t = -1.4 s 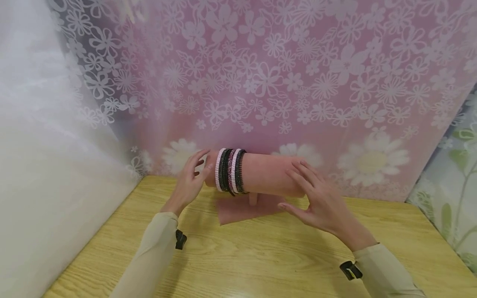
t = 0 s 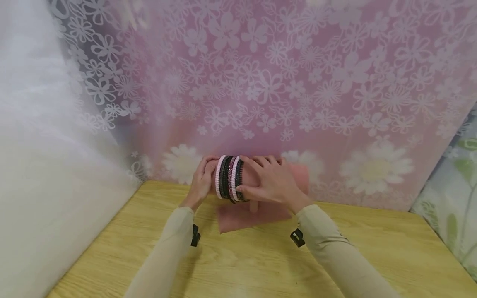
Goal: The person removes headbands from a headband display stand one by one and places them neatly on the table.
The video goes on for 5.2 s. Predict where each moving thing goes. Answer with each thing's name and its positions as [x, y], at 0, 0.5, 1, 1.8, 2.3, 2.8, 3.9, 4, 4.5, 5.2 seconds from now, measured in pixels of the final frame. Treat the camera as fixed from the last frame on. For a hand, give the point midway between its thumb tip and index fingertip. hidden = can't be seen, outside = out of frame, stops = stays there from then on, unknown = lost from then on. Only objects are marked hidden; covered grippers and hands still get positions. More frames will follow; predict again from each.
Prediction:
black toothed headband: [239, 178] [239, 178] [242, 178] [243, 179] [244, 179] [246, 180] [253, 183] [255, 183] [259, 183] [261, 183]
right hand: [244, 172] [245, 173] [247, 170] [246, 173] [247, 173] [249, 173] [257, 176] [258, 176] [263, 176] [263, 175]

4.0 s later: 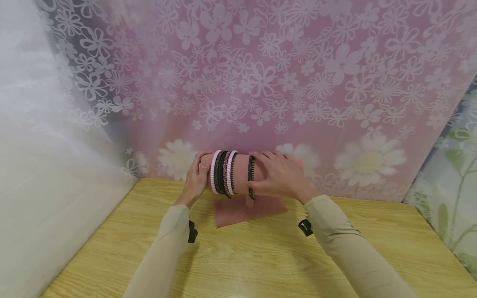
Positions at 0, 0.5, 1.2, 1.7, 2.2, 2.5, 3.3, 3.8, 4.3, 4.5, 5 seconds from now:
black toothed headband: [251, 175] [255, 175] [257, 175] [252, 174] [253, 175] [257, 174] [269, 176] [277, 176] [282, 176] [283, 176] [287, 176]
right hand: [254, 168] [259, 168] [259, 167] [255, 167] [257, 167] [260, 167] [272, 168] [279, 169] [284, 170] [285, 170] [289, 170]

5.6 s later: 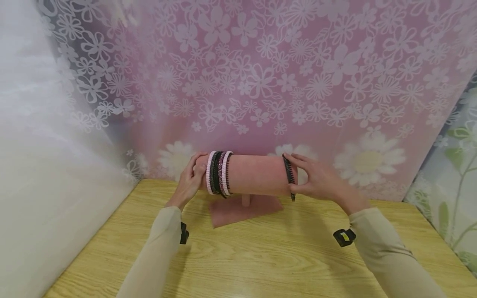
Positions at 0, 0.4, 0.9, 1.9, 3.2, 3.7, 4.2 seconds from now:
black toothed headband: [290, 176] [289, 176] [291, 175] [303, 173] [330, 189] [339, 195] [348, 202]
right hand: [291, 170] [293, 174] [296, 177] [311, 180] [341, 203] [349, 208] [359, 215]

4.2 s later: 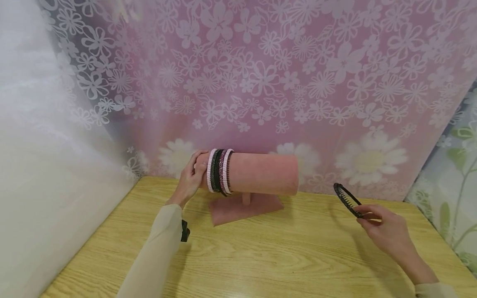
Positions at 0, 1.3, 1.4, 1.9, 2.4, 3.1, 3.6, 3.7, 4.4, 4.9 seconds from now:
black toothed headband: [349, 201] [378, 215] [380, 216] [388, 216] [392, 216] [399, 216] stops
right hand: [360, 215] [386, 225] [388, 226] [394, 228] [401, 228] [407, 228] [400, 219] [396, 217] [364, 202] [347, 194]

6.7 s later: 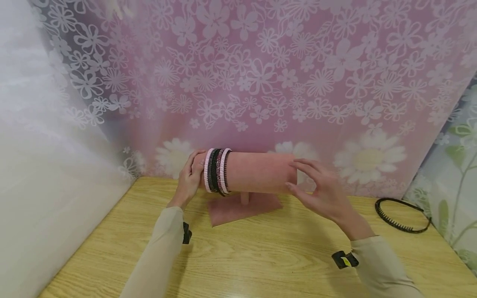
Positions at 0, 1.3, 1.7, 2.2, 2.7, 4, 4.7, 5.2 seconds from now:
right hand: [294, 176] [261, 169] [253, 168] [242, 166] [236, 163] [228, 166] [233, 161] [234, 163]

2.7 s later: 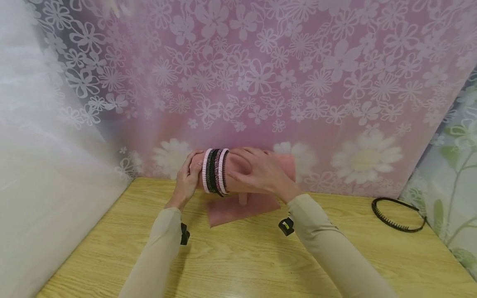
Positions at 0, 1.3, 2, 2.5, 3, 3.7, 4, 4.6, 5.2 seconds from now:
pale pink headband with dark teeth: [221, 171] [221, 172] [226, 173] [228, 173] [229, 173] [236, 174] [239, 174] [246, 174] [254, 175]
right hand: [235, 163] [226, 166] [232, 162] [232, 163] [233, 163] [239, 164] [242, 165] [250, 166] [257, 166]

